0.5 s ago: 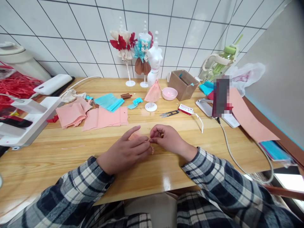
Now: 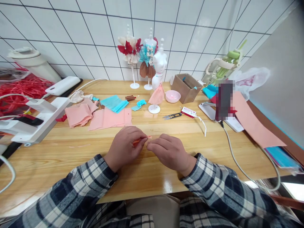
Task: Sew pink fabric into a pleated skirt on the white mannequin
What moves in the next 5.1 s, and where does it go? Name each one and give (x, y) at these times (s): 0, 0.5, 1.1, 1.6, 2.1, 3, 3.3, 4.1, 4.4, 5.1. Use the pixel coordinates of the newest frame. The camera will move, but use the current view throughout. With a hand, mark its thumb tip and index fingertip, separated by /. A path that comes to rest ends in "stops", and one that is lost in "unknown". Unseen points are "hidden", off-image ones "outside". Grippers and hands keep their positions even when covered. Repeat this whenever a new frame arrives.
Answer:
pleated pink fabric piece: (141, 141) (145, 136) (153, 148) (147, 147) (140, 133) (143, 141) (141, 141) (142, 149) (144, 143) (145, 151)
left hand: (146, 139)/(146, 140) (144, 134)/(144, 137) (146, 146)/(152, 149) (143, 148)/(149, 150) (142, 132)/(142, 135) (143, 139)/(146, 139) (146, 138)/(147, 140) (150, 138)/(148, 149) (153, 148)/(150, 138) (148, 139)/(147, 141)
right hand: (153, 147)/(147, 151) (149, 136)/(149, 137) (150, 148)/(154, 148) (151, 146)/(149, 146) (151, 139)/(153, 136) (150, 138)/(149, 143) (148, 141)/(150, 143) (150, 141)/(149, 140) (151, 138)/(154, 139) (157, 133)/(149, 126)

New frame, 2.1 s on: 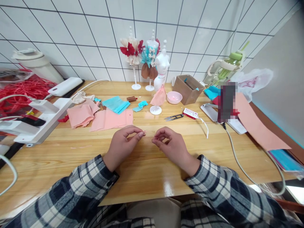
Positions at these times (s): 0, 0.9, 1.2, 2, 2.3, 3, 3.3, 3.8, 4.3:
pleated pink fabric piece: (142, 134) (145, 143) (143, 142) (144, 150) (146, 145) (147, 153) (147, 145) (147, 149) (149, 139)
left hand: (144, 133)/(144, 136) (145, 140)/(148, 140) (148, 139)/(149, 141) (152, 139)/(150, 151) (155, 149)/(152, 139) (150, 140)/(149, 142) (147, 133)/(146, 130) (148, 134)/(147, 124) unknown
right hand: (152, 140)/(155, 137) (152, 139)/(151, 144) (150, 142)/(152, 144) (152, 142)/(151, 142) (153, 140)/(156, 140) (159, 135)/(151, 128) (152, 142)/(150, 131) (152, 138)/(151, 136) (158, 132)/(158, 130)

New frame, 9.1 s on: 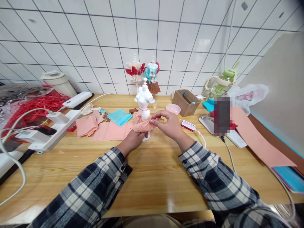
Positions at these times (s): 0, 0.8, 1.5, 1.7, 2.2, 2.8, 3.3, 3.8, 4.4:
pleated pink fabric piece: (144, 125) (149, 121) (149, 121) (149, 123) (146, 122) (148, 120) (147, 121) (147, 120) (150, 122)
white mannequin with pink skirt: (144, 110) (151, 106) (152, 104) (152, 104) (151, 103) (156, 105) stops
right hand: (150, 121)/(152, 120) (154, 116)/(156, 115) (157, 113)/(157, 115) (157, 113)/(159, 116) (158, 114)/(157, 116) (158, 115)/(156, 116) (160, 114)/(161, 113) (159, 114)/(162, 112) (160, 114)/(156, 114)

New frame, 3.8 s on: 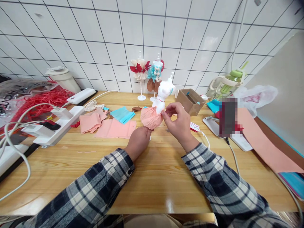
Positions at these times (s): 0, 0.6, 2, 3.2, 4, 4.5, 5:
pleated pink fabric piece: (152, 118) (154, 120) (149, 116) (155, 116) (158, 118) (170, 134) (170, 140)
white mannequin with pink skirt: (160, 102) (158, 102) (154, 99) (150, 101) (162, 104) (148, 101) hidden
left hand: (150, 128)/(151, 132) (152, 131)/(153, 135) (150, 126)/(150, 130) (147, 121)/(148, 135) (150, 125)/(148, 133) (148, 126)/(149, 129) unknown
right hand: (164, 113)/(167, 111) (165, 113)/(160, 113) (162, 116)/(161, 112) (156, 125)/(156, 125) (165, 119)/(166, 115) (173, 125)/(167, 123) (172, 122)/(163, 128)

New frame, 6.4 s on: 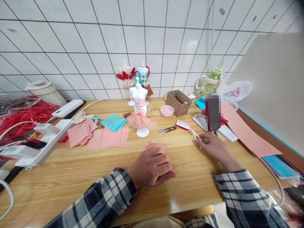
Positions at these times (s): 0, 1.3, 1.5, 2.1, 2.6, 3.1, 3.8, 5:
thin white tape strip: (196, 136) (186, 137) (187, 136) (185, 134) (185, 135) (178, 130) (172, 130) (169, 129)
red and white needle packet: (183, 125) (183, 125) (183, 125) (184, 126) (183, 127) (182, 127) (181, 130) (180, 131)
left hand: (174, 173)/(168, 169) (186, 136)/(184, 136) (185, 136)/(185, 137) (184, 134)/(184, 136) (179, 132)/(181, 133) (172, 127)/(174, 129) (167, 126)/(169, 127) (162, 126)/(165, 127)
right hand: (197, 137)/(199, 138) (189, 137)/(186, 140) (186, 135)/(184, 142) (186, 134)/(184, 137) (189, 139)/(189, 141) (192, 139)/(189, 141) (194, 138)/(192, 140) (185, 140)/(185, 142)

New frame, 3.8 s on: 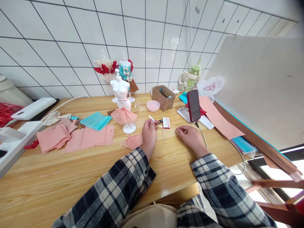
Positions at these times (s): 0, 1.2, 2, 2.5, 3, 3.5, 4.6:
thin white tape strip: (157, 124) (155, 123) (168, 125) (173, 134) hidden hidden (171, 131)
left hand: (153, 120)/(155, 122) (149, 121)/(151, 122) (167, 126)/(167, 130) (172, 135)/(171, 140) (175, 137)/(175, 138) (172, 144)/(178, 142) (125, 136)/(128, 137)
right hand: (178, 130)/(178, 132) (170, 133)/(171, 134) (182, 124)/(180, 122) (174, 133)/(174, 134) (176, 126)/(183, 110) (167, 127)/(171, 110) (133, 136)/(125, 126)

